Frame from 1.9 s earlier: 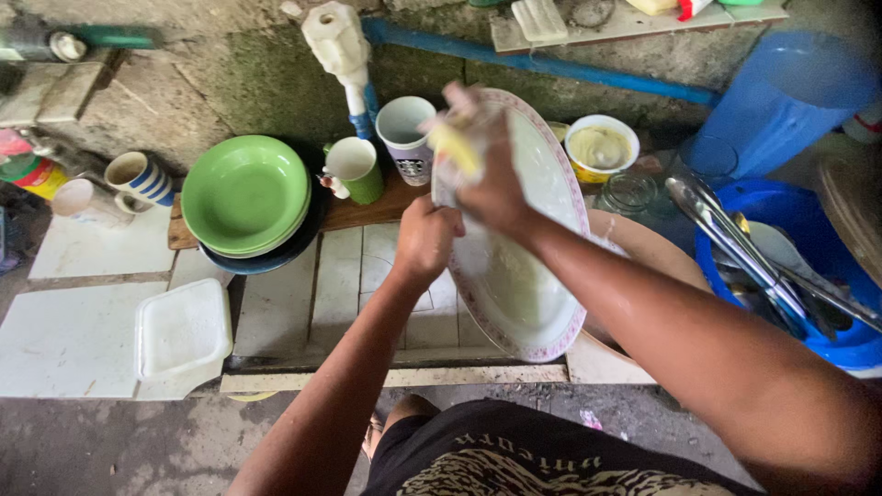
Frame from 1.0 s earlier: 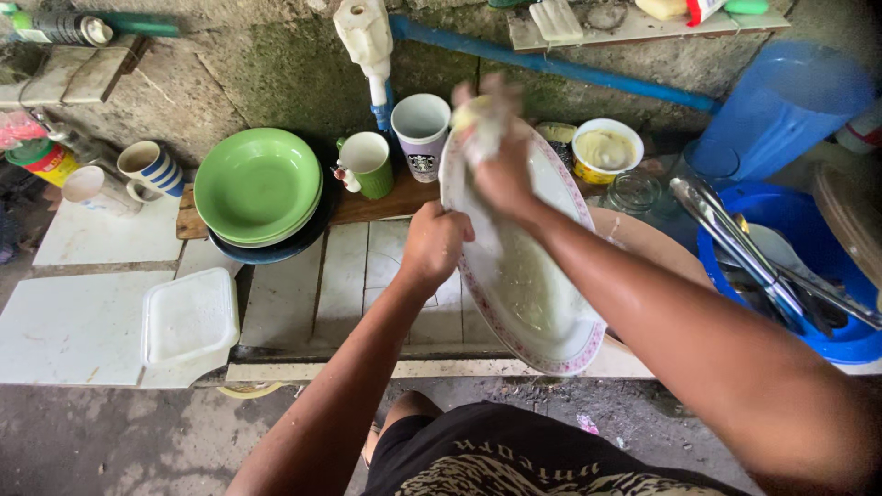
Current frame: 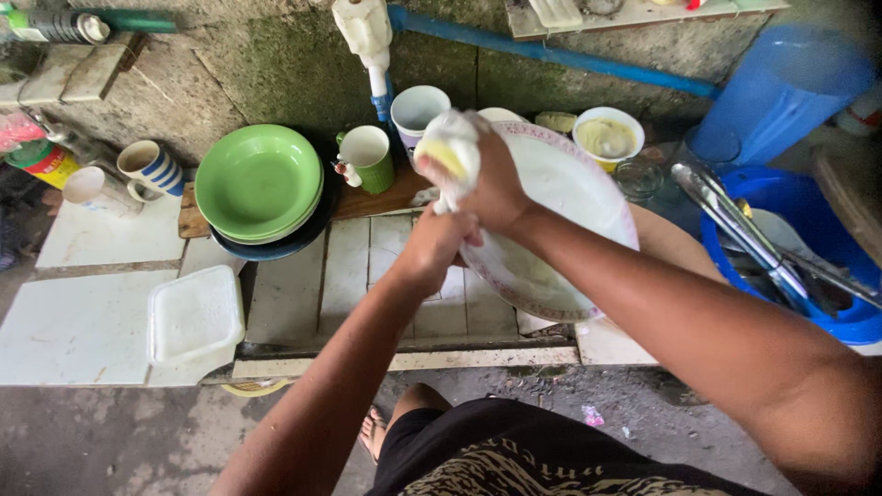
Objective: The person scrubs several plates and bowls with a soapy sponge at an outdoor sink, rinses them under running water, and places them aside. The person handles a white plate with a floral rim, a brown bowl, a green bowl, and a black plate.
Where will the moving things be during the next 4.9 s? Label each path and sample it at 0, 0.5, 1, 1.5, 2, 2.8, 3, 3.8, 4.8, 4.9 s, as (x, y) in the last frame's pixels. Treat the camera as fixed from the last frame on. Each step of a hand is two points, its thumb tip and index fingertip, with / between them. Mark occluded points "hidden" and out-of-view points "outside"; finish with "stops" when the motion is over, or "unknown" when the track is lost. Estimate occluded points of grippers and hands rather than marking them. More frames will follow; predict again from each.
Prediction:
white oval plate with pink floral rim: (540, 223) (485, 195) (485, 186) (496, 184) (479, 176) (408, 206) (424, 224) (402, 220) (394, 235) (396, 245)
yellow soapy sponge: (444, 154) (432, 210) (439, 213) (530, 180) (515, 202) (486, 186) (350, 175) (528, 253) (397, 226) (455, 195)
left hand: (471, 221)/(476, 222) (405, 204)/(418, 205) (402, 183)/(426, 183) (422, 178)/(436, 179) (404, 178)/(422, 182) (332, 206)/(355, 205) (334, 211)/(361, 213) (290, 222)/(320, 220) (333, 253)/(346, 231) (337, 263)/(349, 233)
right hand: (425, 160)/(434, 144) (441, 227)/(435, 199) (459, 223)/(449, 192) (525, 210)/(503, 187) (531, 210)/(520, 193) (462, 202)/(463, 177) (360, 191)/(349, 149) (513, 216)/(499, 214) (399, 237)/(405, 232) (436, 208)/(446, 208)

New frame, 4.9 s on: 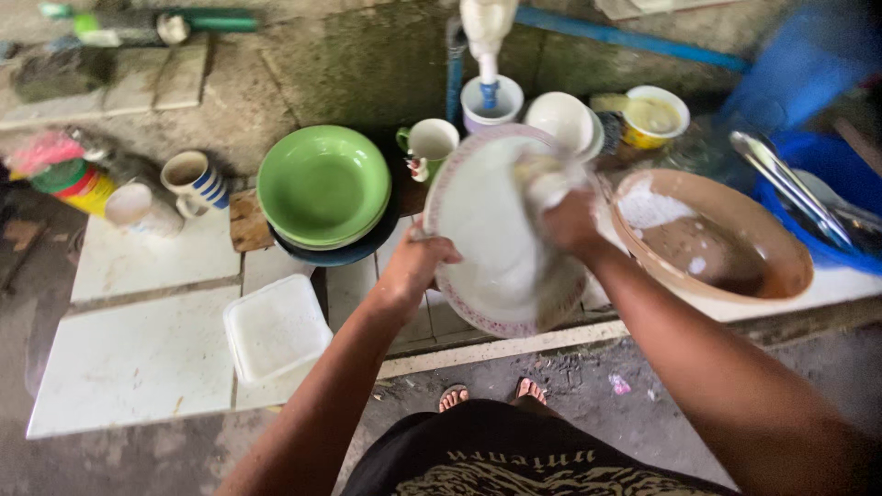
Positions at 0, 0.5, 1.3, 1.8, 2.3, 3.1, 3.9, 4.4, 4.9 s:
white oval plate with pink floral rim: (509, 230) (525, 257) (475, 216) (487, 225) (505, 241) (575, 228) (535, 216) (504, 224) (477, 207)
yellow soapy sponge: (539, 179) (558, 161) (429, 244) (545, 182) (546, 179) (595, 235) (681, 212) (642, 172) (580, 178)
left hand: (453, 253)/(452, 223) (464, 258)/(468, 234) (402, 208)/(413, 205) (412, 204)/(427, 203) (436, 216)/(450, 201) (503, 289)/(536, 236) (383, 203)/(387, 184) (396, 200)/(416, 207) (371, 179)/(398, 192)
right hand: (522, 193)/(524, 193) (511, 179)/(513, 184) (428, 262)/(418, 245) (531, 204)/(545, 207) (522, 199)/(534, 180) (595, 206)/(578, 204) (668, 208)/(638, 190) (626, 172)/(624, 173) (557, 214)/(552, 196)

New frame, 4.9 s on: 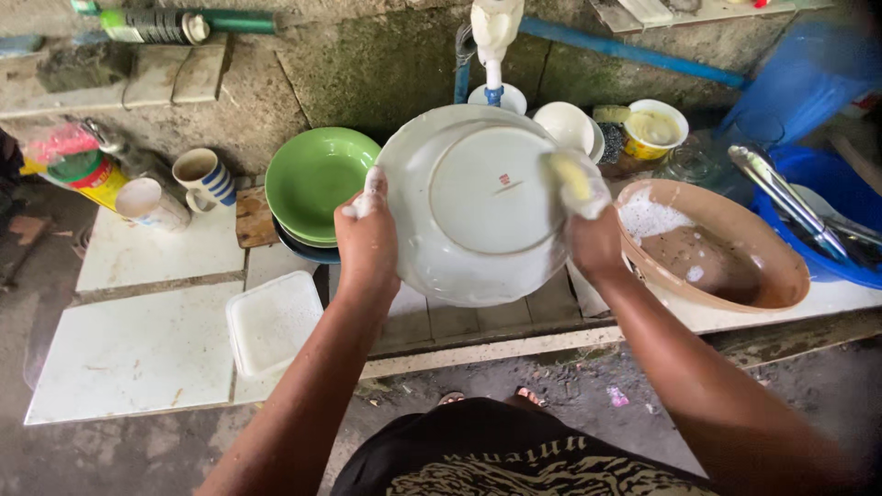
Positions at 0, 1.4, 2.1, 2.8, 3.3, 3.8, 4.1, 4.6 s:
white oval plate with pink floral rim: (475, 204) (515, 255) (519, 265) (483, 240) (499, 229) (512, 237) (519, 236) (504, 248)
yellow soapy sponge: (575, 180) (484, 213) (523, 174) (565, 277) (607, 193) (623, 168) (628, 136) (530, 180)
left hand: (376, 175)/(401, 189) (463, 218)/(460, 218) (451, 218)/(457, 223) (417, 207)/(423, 214) (462, 227)/(437, 204) (512, 219)/(481, 177) (536, 202)/(510, 153) (536, 221)/(532, 186)
right hand: (552, 214)/(548, 198) (493, 218)/(499, 199) (510, 187)/(507, 181) (572, 227)/(552, 224) (602, 185)/(595, 182) (603, 153)/(606, 155) (595, 141)/(597, 134) (534, 179)/(533, 160)

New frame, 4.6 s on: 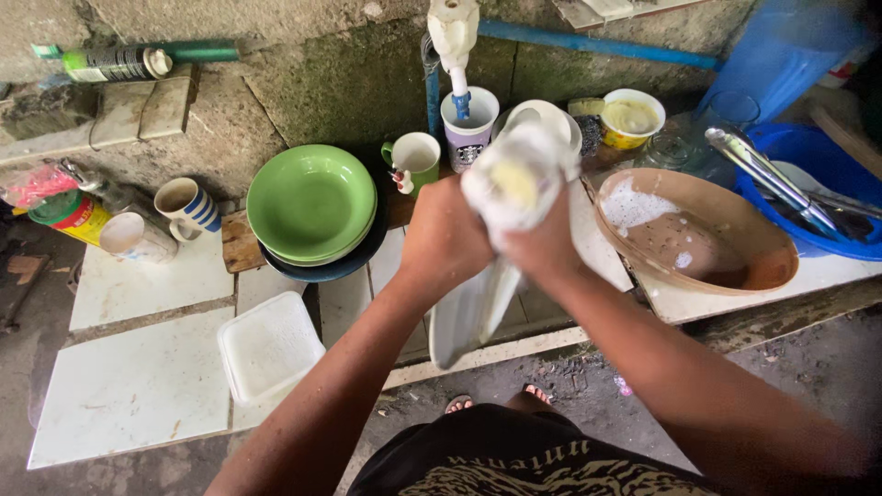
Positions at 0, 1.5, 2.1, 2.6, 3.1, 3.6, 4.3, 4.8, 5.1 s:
white oval plate with pink floral rim: (485, 255) (488, 252) (476, 245) (513, 207) (533, 208) (545, 217) (362, 294) (167, 354) (152, 356)
yellow soapy sponge: (511, 182) (437, 212) (536, 145) hidden hidden hidden (481, 252) (394, 267) (399, 263)
left hand: (515, 226)/(509, 190) (477, 253)/(461, 222) (451, 249)/(433, 214) (489, 265)/(457, 216) (533, 261)/(540, 253) (464, 266)/(432, 251) (313, 382)/(314, 365) (140, 442)/(144, 423) (135, 428)/(141, 415)
right hand: (515, 180)/(512, 162) (506, 169)/(500, 148) (503, 158)/(511, 162) (541, 170)/(546, 166) (581, 163)/(573, 142) (613, 179)/(596, 178) (457, 231)/(453, 248) (372, 253)/(373, 263) (377, 250)/(379, 257)

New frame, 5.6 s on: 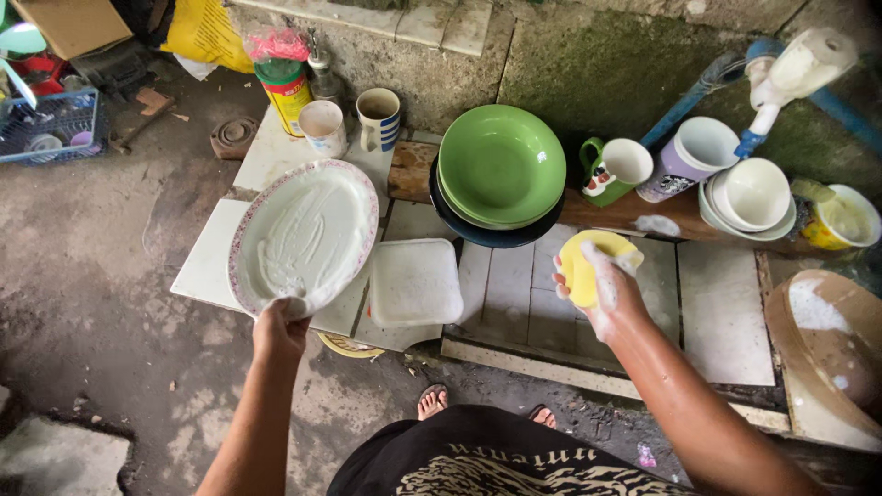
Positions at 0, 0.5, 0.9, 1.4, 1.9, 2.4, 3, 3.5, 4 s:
yellow soapy sponge: (595, 266) (607, 272) (701, 297) outside (875, 343) (783, 280) (762, 272) (622, 263) (627, 238)
brown oval bowl: (831, 344) (831, 344) (831, 344) (831, 344) (813, 360) (740, 329) (627, 282) (682, 291) (663, 244)
left hand: (283, 299)/(288, 298) (297, 301)/(280, 331) (436, 249)/(434, 238) (624, 279)/(621, 279) (751, 317)/(745, 321) (715, 301)/(699, 293) (622, 293)/(608, 247) (660, 249)/(641, 225) (637, 208)/(618, 180)
right hand: (585, 243)/(574, 247) (599, 247)/(584, 252) (725, 279)/(691, 279) (875, 345)/outside (875, 342)/(879, 333) (788, 282)/(795, 271) (759, 284)/(762, 264) (619, 292)/(611, 290) (608, 263)/(601, 246)

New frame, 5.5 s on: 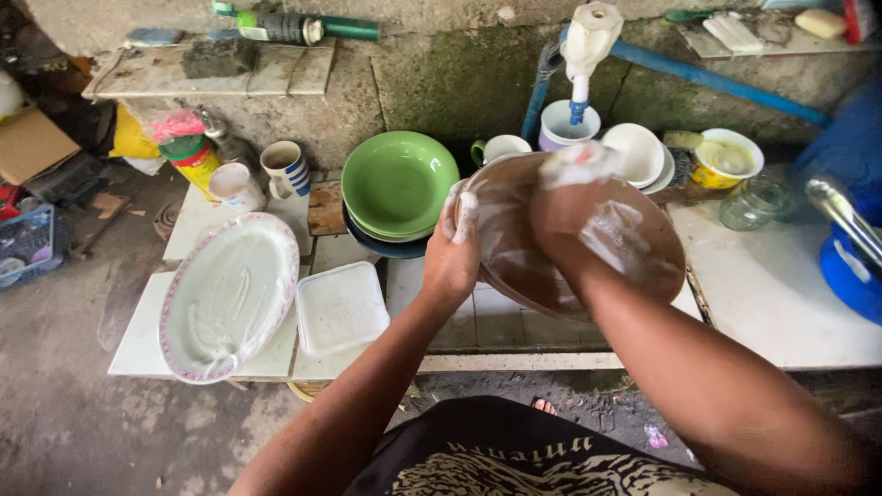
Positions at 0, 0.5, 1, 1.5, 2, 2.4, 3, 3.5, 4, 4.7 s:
yellow soapy sponge: (576, 165) (498, 178) (528, 171) (521, 163) (536, 184) (449, 229) (481, 196) (504, 194) (482, 167) (433, 202)
brown oval bowl: (572, 234) (514, 189) (523, 212) (499, 187) (480, 172) (469, 165) (498, 170) (496, 175) (500, 193) (497, 204)
left hand: (471, 206)/(461, 187) (406, 164)/(404, 150) (430, 193)/(428, 170) (395, 185)/(392, 159) (381, 180)/(371, 142) (371, 182)/(371, 144) (402, 180)/(390, 152) (393, 184)/(386, 154) (408, 188)/(398, 158) (388, 183)/(384, 165)
right hand: (548, 165)/(553, 150) (503, 198)/(489, 190) (514, 185)/(516, 169) (506, 187)/(504, 174) (524, 216)/(538, 202) (452, 235)/(440, 232) (495, 207)/(492, 183) (483, 217)/(495, 199) (473, 200)/(489, 169) (420, 215)/(411, 195)

